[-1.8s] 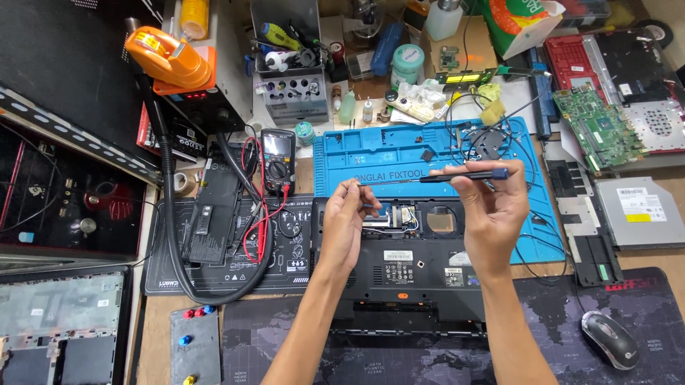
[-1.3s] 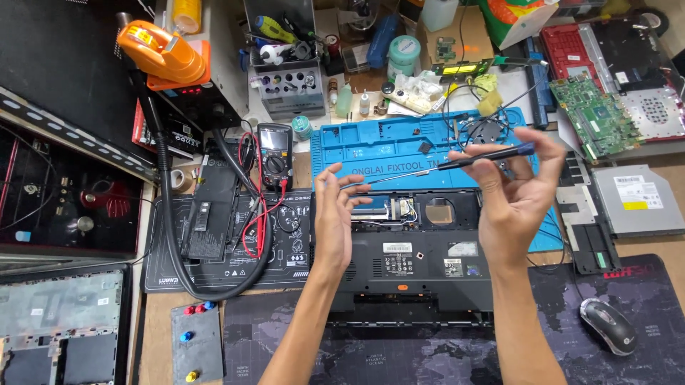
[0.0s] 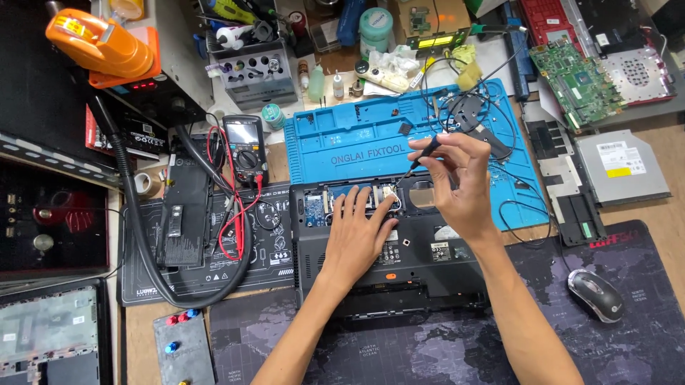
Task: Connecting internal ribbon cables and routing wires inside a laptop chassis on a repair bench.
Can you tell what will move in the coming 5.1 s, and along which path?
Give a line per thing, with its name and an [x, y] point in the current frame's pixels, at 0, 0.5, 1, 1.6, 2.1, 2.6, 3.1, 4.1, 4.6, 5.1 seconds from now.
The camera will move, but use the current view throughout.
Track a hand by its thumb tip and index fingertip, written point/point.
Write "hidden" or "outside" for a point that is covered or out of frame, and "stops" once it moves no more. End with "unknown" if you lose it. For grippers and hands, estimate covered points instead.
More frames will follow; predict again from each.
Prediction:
black precision screwdriver with blue cap: [425, 153] [414, 155] [410, 154] [412, 158] [414, 157] [412, 157] [416, 158] [412, 161] [409, 157] [382, 150]
left hand: [394, 221]/[392, 197] [394, 221]/[392, 197] [394, 222]/[392, 198] [394, 222]/[392, 199] [394, 223]/[392, 198] [392, 222]/[384, 193] [336, 210]/[335, 189] [291, 199]/[298, 184] [279, 197]/[290, 181] [277, 198]/[287, 181]
right hand: [425, 157]/[445, 134] [409, 152]/[430, 134] [414, 143]/[423, 130] [419, 143]/[429, 131] [416, 149]/[429, 133] [412, 151]/[425, 129] [417, 150]/[437, 129] [416, 155]/[438, 130] [417, 148]/[432, 127] [387, 134]/[391, 109]

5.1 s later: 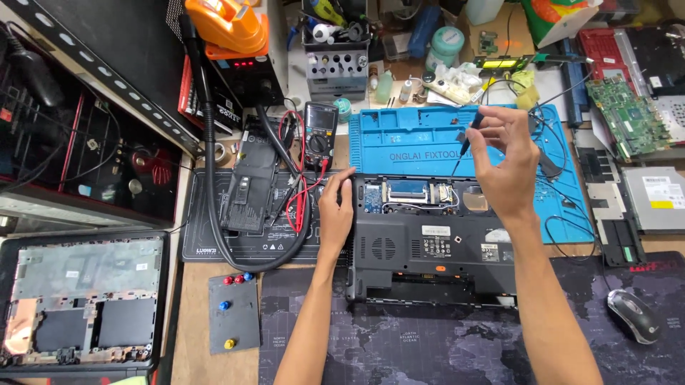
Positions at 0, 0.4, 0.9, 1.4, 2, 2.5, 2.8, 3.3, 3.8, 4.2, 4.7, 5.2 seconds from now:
black precision screwdriver with blue cap: [466, 144] [489, 141] [502, 152] [504, 148] [510, 143] stops
left hand: [346, 180]/[356, 167] [350, 182]/[359, 170] [353, 183]/[363, 173] [378, 167]/[382, 160] [417, 120]/[427, 119] [419, 119]/[427, 120] [417, 121]/[423, 121] [413, 120]/[418, 122] [412, 122]/[415, 124] [410, 123]/[414, 126] [419, 123]/[422, 129] [414, 119]/[418, 125]
right hand: [472, 131]/[484, 108] [503, 126]/[535, 96] [514, 146]/[525, 129] [515, 140]/[520, 129] [525, 136]/[530, 127] stops

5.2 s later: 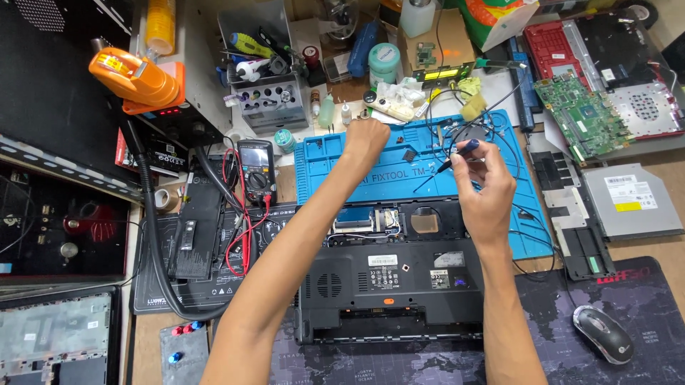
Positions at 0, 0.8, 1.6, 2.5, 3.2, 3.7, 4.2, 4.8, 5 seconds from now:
black precision screwdriver with blue cap: [444, 167] [445, 165] [444, 174] [425, 247] [422, 250] [420, 250] [496, 219] [526, 216] [531, 212]
left hand: [369, 136]/[374, 142] [360, 140]/[369, 133] [348, 197]/[351, 200] [347, 271]/[351, 270] [345, 272]/[354, 272] [356, 277]/[354, 254] [370, 282]/[360, 246] [379, 290]/[373, 258] [379, 290]/[376, 258]
right hand: [457, 157]/[461, 146] [458, 157]/[461, 145] [455, 167]/[460, 154] [451, 245]/[456, 232] [448, 248]/[447, 236] [443, 248]/[445, 232] [522, 219]/[555, 204] [554, 212]/[610, 218] [551, 207]/[607, 210]

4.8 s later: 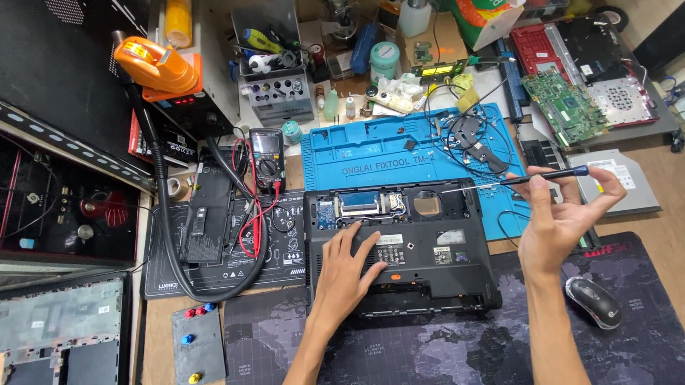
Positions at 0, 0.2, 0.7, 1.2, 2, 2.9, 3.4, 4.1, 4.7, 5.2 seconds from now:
black precision screwdriver with blue cap: [516, 181] [520, 175] [517, 153] [511, 153] [505, 148] [498, 150] [500, 153] stops
right hand: [540, 176]/[587, 176] [537, 170]/[584, 166] [524, 149]/[554, 136] [515, 149]/[542, 135] [520, 136]/[530, 129] [505, 141]/[524, 132] [505, 142]/[531, 134] [503, 141]/[535, 134] stops

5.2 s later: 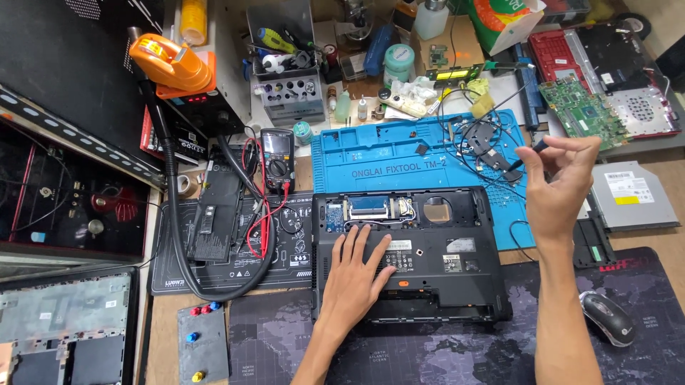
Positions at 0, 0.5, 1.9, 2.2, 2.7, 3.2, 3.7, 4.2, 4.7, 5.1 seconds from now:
black precision screwdriver with blue cap: [519, 163] [512, 152] [467, 215] [466, 215] [464, 215] [443, 217] [438, 218] stops
left hand: [393, 268]/[389, 236] [392, 267]/[389, 237] [380, 132]/[383, 132] [386, 127]/[388, 125] [376, 182]/[375, 197] [371, 241]/[370, 237] [370, 243]/[378, 237] [370, 242]/[379, 244] stops
right hand: [522, 145]/[553, 143] [506, 157]/[529, 134] [466, 209]/[484, 177] [465, 209]/[484, 176] [472, 201]/[480, 180] [465, 213]/[469, 204] [456, 218]/[464, 207] stops

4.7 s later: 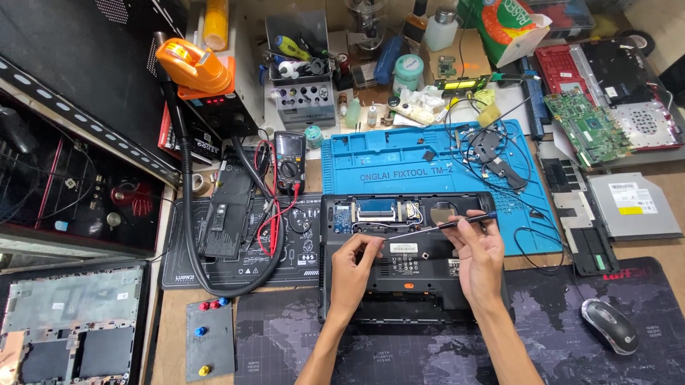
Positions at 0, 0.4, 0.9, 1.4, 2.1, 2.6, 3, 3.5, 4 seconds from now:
black precision screwdriver with blue cap: [446, 225] [446, 226] [451, 221] [404, 167] [320, 169] [315, 170] stops
left hand: [378, 241]/[385, 247] [378, 239]/[386, 246] [373, 240]/[367, 222] [326, 219]/[313, 198] stops
right hand: [462, 224]/[470, 214] [464, 222]/[472, 213] [466, 221]/[475, 207] [408, 166]/[446, 144] [323, 171]/[323, 150] [313, 164]/[312, 148] [313, 163]/[312, 152] [307, 168]/[311, 153] [310, 162]/[308, 150]

